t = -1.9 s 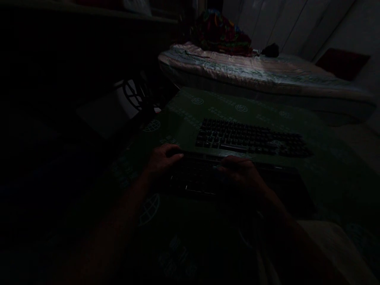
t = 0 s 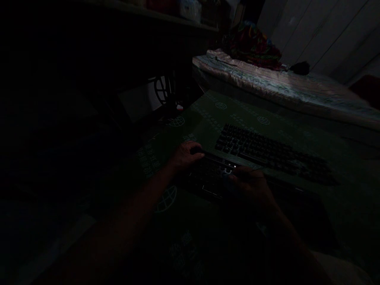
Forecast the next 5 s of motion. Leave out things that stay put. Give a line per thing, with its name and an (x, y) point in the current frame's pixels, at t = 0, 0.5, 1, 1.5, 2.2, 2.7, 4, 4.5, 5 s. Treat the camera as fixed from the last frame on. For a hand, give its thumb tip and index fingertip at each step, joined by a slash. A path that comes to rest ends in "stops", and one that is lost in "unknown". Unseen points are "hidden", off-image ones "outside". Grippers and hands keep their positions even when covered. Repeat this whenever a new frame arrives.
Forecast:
small blue cleaning brush: (232, 180) (225, 174) (224, 176) (229, 178) (228, 180) (223, 176) (220, 181) (215, 183) (226, 184)
right hand: (230, 176)/(232, 178) (226, 170)/(226, 172) (222, 174)/(223, 177) (225, 176)/(228, 177) (225, 178)/(227, 180) (223, 174)/(225, 177) (218, 181)/(219, 183) (220, 183)/(220, 184) (224, 187)/(225, 188)

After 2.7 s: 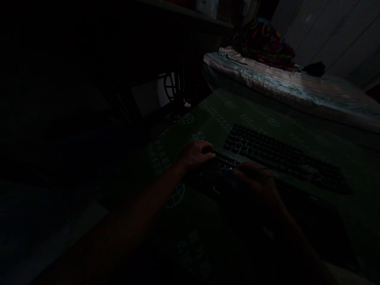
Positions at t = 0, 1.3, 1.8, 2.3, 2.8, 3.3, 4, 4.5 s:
black keyboard base without keycaps: (264, 197) (264, 197) (263, 195) (263, 196) (264, 196) (263, 195) (259, 190) (257, 192)
small blue cleaning brush: (233, 176) (229, 181) (223, 182) (235, 184) (229, 185) (230, 187) (251, 183) (240, 187)
right hand: (233, 174)/(234, 176) (227, 181)/(228, 182) (230, 183)/(228, 184) (233, 186)/(233, 188) (227, 189)/(226, 192) (233, 193)/(230, 196) (248, 185)/(246, 184) (240, 191)/(237, 190)

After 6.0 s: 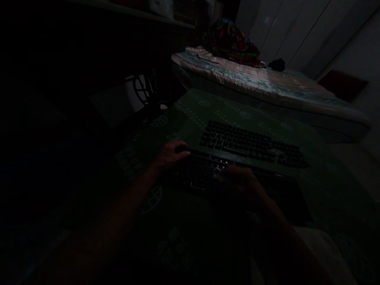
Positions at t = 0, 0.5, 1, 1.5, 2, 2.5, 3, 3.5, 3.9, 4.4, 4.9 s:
small blue cleaning brush: (219, 178) (227, 177) (224, 176) (231, 183) (239, 184) (242, 184) (235, 184) (238, 190) (233, 183) stops
right hand: (221, 182)/(220, 185) (226, 175)/(226, 174) (226, 180)/(225, 181) (232, 184)/(231, 182) (240, 184)/(239, 182) (242, 184)/(240, 181) (239, 184)/(237, 181) (240, 190)/(239, 189) (234, 181)/(235, 181) (230, 186)/(231, 186) (232, 181)/(234, 181)

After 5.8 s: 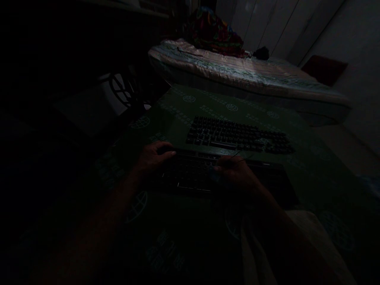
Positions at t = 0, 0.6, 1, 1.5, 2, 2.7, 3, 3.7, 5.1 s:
black keyboard base without keycaps: (221, 177) (220, 177) (219, 176) (218, 175) (220, 177) (220, 177) (221, 176) (224, 180) (226, 187)
small blue cleaning brush: (216, 173) (208, 173) (204, 170) (203, 172) (223, 171) (221, 183) (223, 183) (222, 184) (201, 177)
left hand: (175, 153)/(173, 148) (176, 152)/(173, 148) (176, 152)/(173, 148) (175, 152)/(172, 147) (176, 152)/(173, 148) (175, 152)/(173, 148) (175, 152)/(173, 148) (175, 154)/(174, 150) (183, 161)/(183, 160)
right hand: (214, 170)/(217, 172) (208, 171)/(210, 171) (203, 168)/(203, 169) (203, 172)/(204, 173) (221, 170)/(224, 169) (222, 185)/(221, 183) (226, 183)/(226, 181) (220, 180)/(223, 180) (197, 177)/(199, 177)

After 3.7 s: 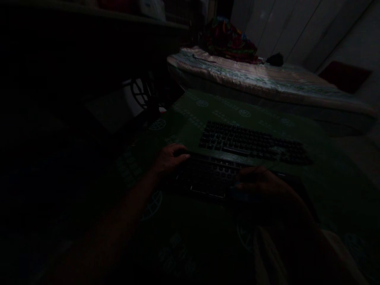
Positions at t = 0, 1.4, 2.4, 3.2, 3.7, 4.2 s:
black keyboard base without keycaps: (236, 186) (240, 193) (241, 191) stops
small blue cleaning brush: (235, 190) (214, 180) (190, 175) (183, 180) (177, 191) (179, 185)
left hand: (189, 156)/(187, 151) (196, 163)/(195, 162) (194, 161)/(195, 163) (191, 160)/(196, 156) stops
right hand: (234, 186)/(236, 185) (210, 181)/(212, 180) (190, 174)/(193, 176) (185, 179)/(186, 182) (181, 186)/(181, 188) (180, 184)/(179, 185)

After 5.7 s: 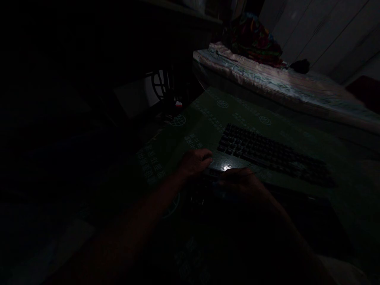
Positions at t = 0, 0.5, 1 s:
small blue cleaning brush: (220, 185) (212, 182) (227, 185)
right hand: (217, 184)/(217, 186) (213, 182)/(212, 184) (225, 184)/(226, 187)

